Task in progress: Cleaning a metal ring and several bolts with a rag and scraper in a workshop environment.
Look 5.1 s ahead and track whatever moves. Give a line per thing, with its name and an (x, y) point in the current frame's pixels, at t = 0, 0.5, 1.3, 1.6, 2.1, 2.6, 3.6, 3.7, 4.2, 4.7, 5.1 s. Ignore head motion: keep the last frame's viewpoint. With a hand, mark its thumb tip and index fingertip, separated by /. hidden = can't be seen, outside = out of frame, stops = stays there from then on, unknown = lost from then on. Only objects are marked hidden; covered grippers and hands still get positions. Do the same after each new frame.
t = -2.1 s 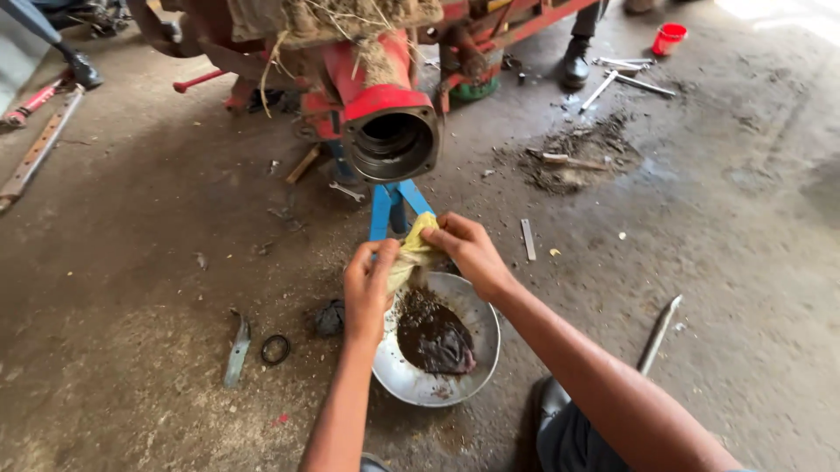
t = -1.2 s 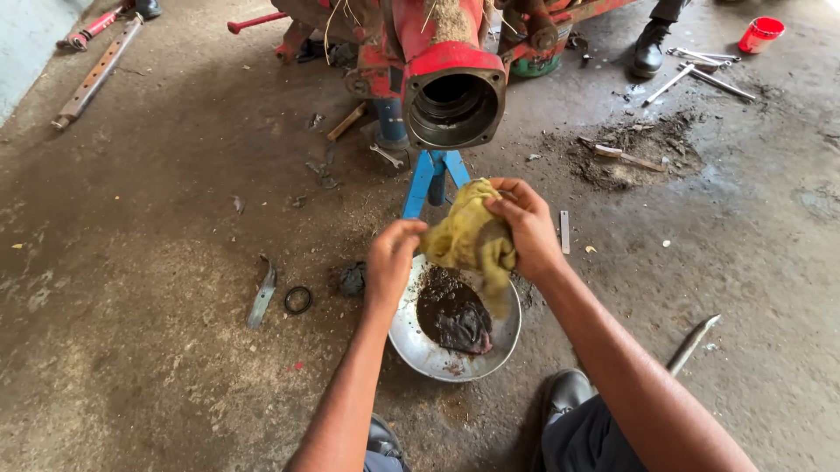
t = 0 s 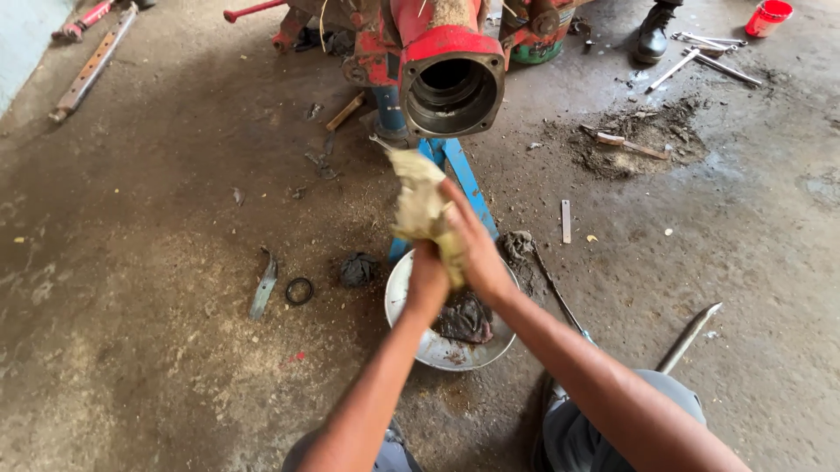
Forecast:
yellow and white rag: (423, 207) (379, 217) (419, 234) (469, 271) (406, 236) (443, 235) (388, 213) (397, 187) (498, 256) (423, 250) (445, 244)
left hand: (456, 232)/(459, 229) (389, 200)/(398, 189) (428, 226)/(443, 213) (478, 253)/(492, 243) (404, 222)/(425, 208) (468, 257)/(474, 246) (383, 194)/(402, 200) (415, 213)/(425, 210) (534, 266)/(529, 247) (408, 210)/(432, 219) (449, 236)/(443, 217)
right hand: (447, 210)/(442, 181) (445, 231)/(401, 234) (525, 169)/(456, 157) (488, 198)/(477, 158) (436, 241)/(423, 206) (450, 218)/(441, 211) (427, 227)/(420, 197) (416, 234)/(417, 206) (515, 209)/(461, 201) (441, 269)/(433, 247) (476, 250)/(475, 212)

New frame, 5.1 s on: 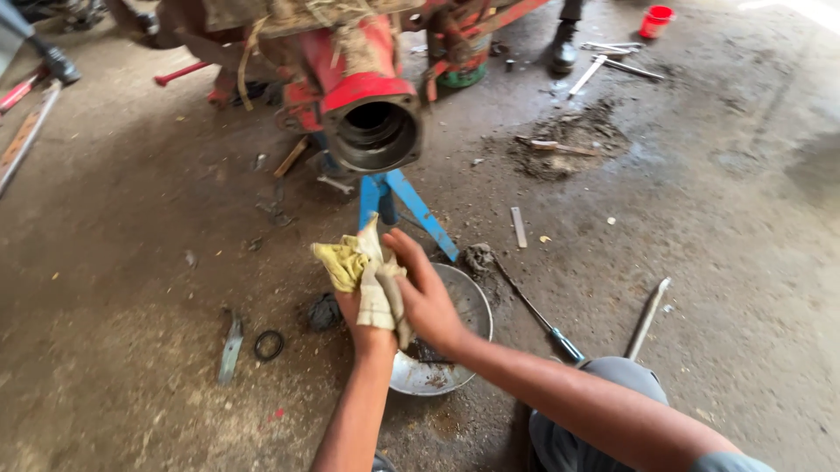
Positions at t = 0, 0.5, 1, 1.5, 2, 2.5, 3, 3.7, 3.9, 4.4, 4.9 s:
yellow and white rag: (365, 273) (413, 241) (358, 270) (381, 214) (365, 260) (357, 275) (319, 285) outside outside outside outside
left hand: (369, 264)/(362, 247) (438, 278)/(436, 252) (336, 265)/(347, 259) (322, 266)/(372, 230) (313, 259)/(347, 229) (313, 232)/(346, 221) (295, 269)/(324, 267) outside outside outside outside
right hand: (391, 274)/(385, 238) (426, 217)/(421, 210) (372, 283)/(359, 262) (398, 229)/(387, 213) (383, 237)/(365, 228) (322, 303)/(328, 285) (302, 277)/(302, 273) (122, 402)/(125, 423) outside outside outside

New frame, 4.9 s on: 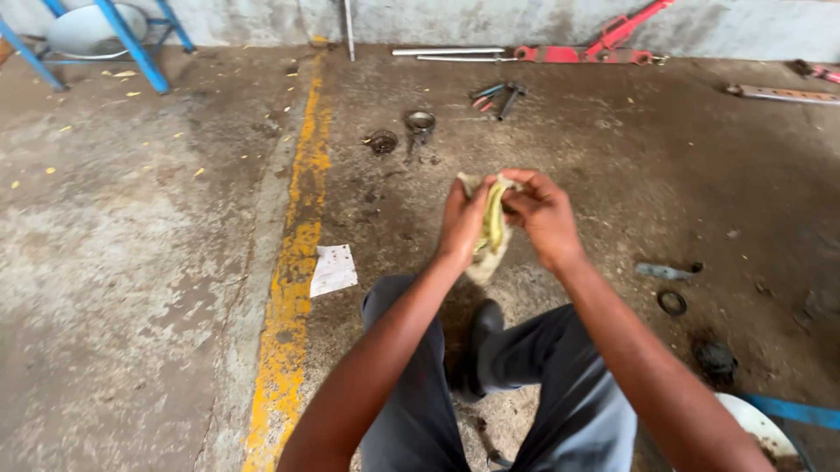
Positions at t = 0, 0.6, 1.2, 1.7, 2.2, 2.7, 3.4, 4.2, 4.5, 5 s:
yellow and white rag: (490, 226) (469, 180) (418, 190) (389, 203) stops
round metal bearing cage: (382, 140) (382, 140) (382, 140) (382, 140) (431, 123) (428, 139) (451, 136) (433, 131) (440, 156) (437, 167)
pile of small steel bearing rollers: (381, 144) (381, 144) (381, 144) (381, 144) (381, 144) (428, 137) (432, 130) (430, 140) (435, 153) (433, 163)
left hand: (488, 176)/(491, 182) (469, 151)/(462, 164) (424, 170)/(422, 163) (417, 194)/(411, 174) (419, 191)/(414, 191) (418, 194)/(413, 196) (412, 196)/(413, 180) (413, 203)/(413, 183) stops
right hand: (508, 193)/(504, 174) (477, 170)/(471, 162) (445, 174)/(442, 171) (448, 152)/(447, 151) (435, 144)/(433, 142) (434, 158)/(432, 161) (444, 137)/(445, 139) (444, 144)/(439, 136) (454, 163)/(442, 162) (450, 175)/(441, 172)

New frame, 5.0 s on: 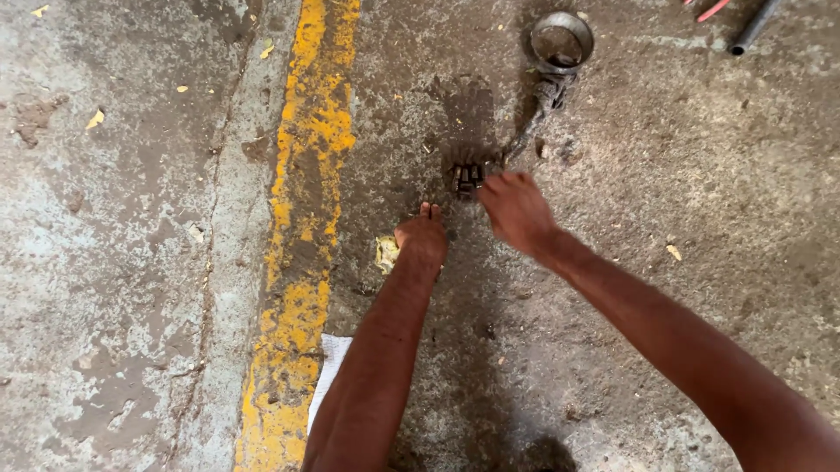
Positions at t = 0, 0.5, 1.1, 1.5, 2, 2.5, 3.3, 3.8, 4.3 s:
yellow and white rag: (387, 253) (384, 257) (379, 256) (379, 256) (379, 254) (372, 268) (360, 290) (397, 282) (416, 296)
round metal bearing cage: (475, 168) (475, 163) (500, 215) (530, 168) (535, 195) (468, 193) (481, 262) (482, 262) (536, 247)
pile of small steel bearing rollers: (467, 178) (468, 175) (462, 199) (459, 208) (459, 208) (453, 221) (451, 247) (451, 254) (449, 278)
left hand: (426, 258)/(431, 203) (429, 252)/(433, 205) (415, 252)/(424, 202) (419, 244)/(423, 199) (415, 256)/(424, 202) (413, 250)/(418, 212) (403, 273)/(404, 239) (403, 265)/(400, 236) (427, 271)/(423, 258)
right hand: (498, 202)/(482, 195) (499, 181)/(482, 169) (499, 238)/(482, 223) (529, 185)/(508, 178) (508, 212)/(495, 207) (468, 191)/(453, 189) (480, 291)/(458, 276) (470, 280)/(462, 272) (512, 235)/(505, 238)

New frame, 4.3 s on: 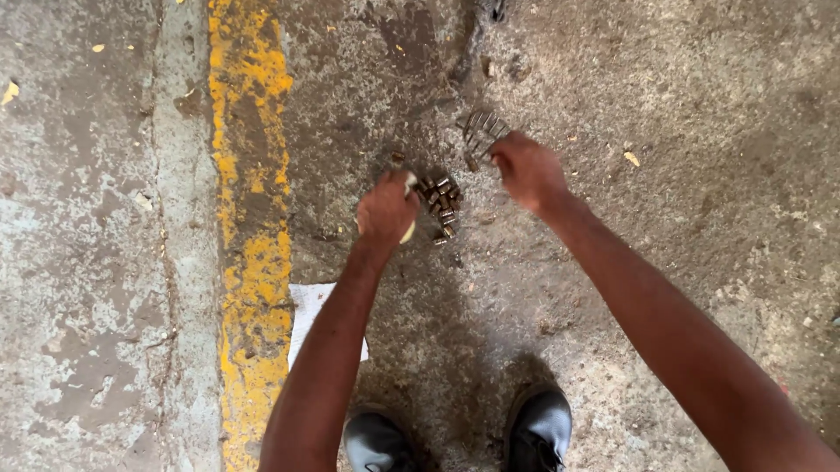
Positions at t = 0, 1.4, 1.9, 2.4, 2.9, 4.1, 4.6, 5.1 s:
yellow and white rag: (407, 223) (384, 237) (384, 243) (391, 243) (387, 230) (407, 153) (428, 170) (438, 166)
round metal bearing cage: (486, 136) (451, 193) (456, 187) (451, 180) (450, 175) (472, 328) stops
pile of small steel bearing rollers: (440, 203) (438, 201) (440, 194) (433, 194) (437, 184) (462, 314) stops
left hand: (416, 197)/(412, 184) (399, 202)/(394, 187) (405, 207)/(396, 202) (404, 211)/(397, 202) (400, 193)/(393, 188) (399, 130)/(396, 98) (420, 117)/(419, 90) (432, 139)/(442, 105)
right hand: (501, 153)/(494, 157) (471, 226)/(454, 215) (476, 230)/(464, 220) (456, 221)/(440, 215) (455, 214)/(442, 203) (604, 171)/(456, 146) (538, 226)/(445, 202) (715, 212)/(528, 139)

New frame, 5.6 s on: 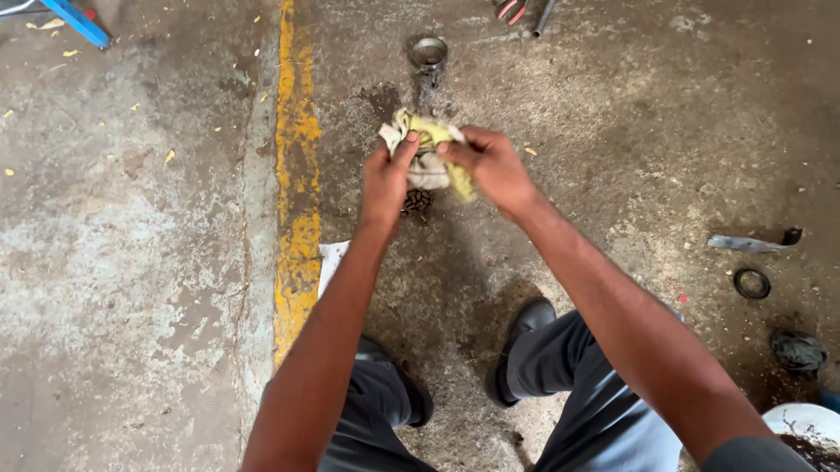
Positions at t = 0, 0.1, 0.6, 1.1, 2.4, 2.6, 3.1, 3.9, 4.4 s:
yellow and white rag: (429, 151) (437, 153) (462, 153) (470, 190) (450, 190) (420, 222) (482, 158) (474, 151) (531, 126)
left hand: (408, 134)/(421, 146) (412, 131)/(416, 144) (382, 130)/(384, 137) (440, 138)/(420, 119) (419, 122)/(450, 107) (478, 156)/(496, 136) (444, 138)/(480, 131) (522, 197)/(521, 193) (501, 165)/(498, 159)
right hand: (443, 153)/(439, 161) (458, 139)/(458, 152) (551, 101)/(538, 95) (491, 136)/(478, 135) (447, 173)/(432, 174) (441, 185)/(429, 174) (469, 146)/(462, 134) (503, 126)/(489, 131) (533, 113)/(527, 117)

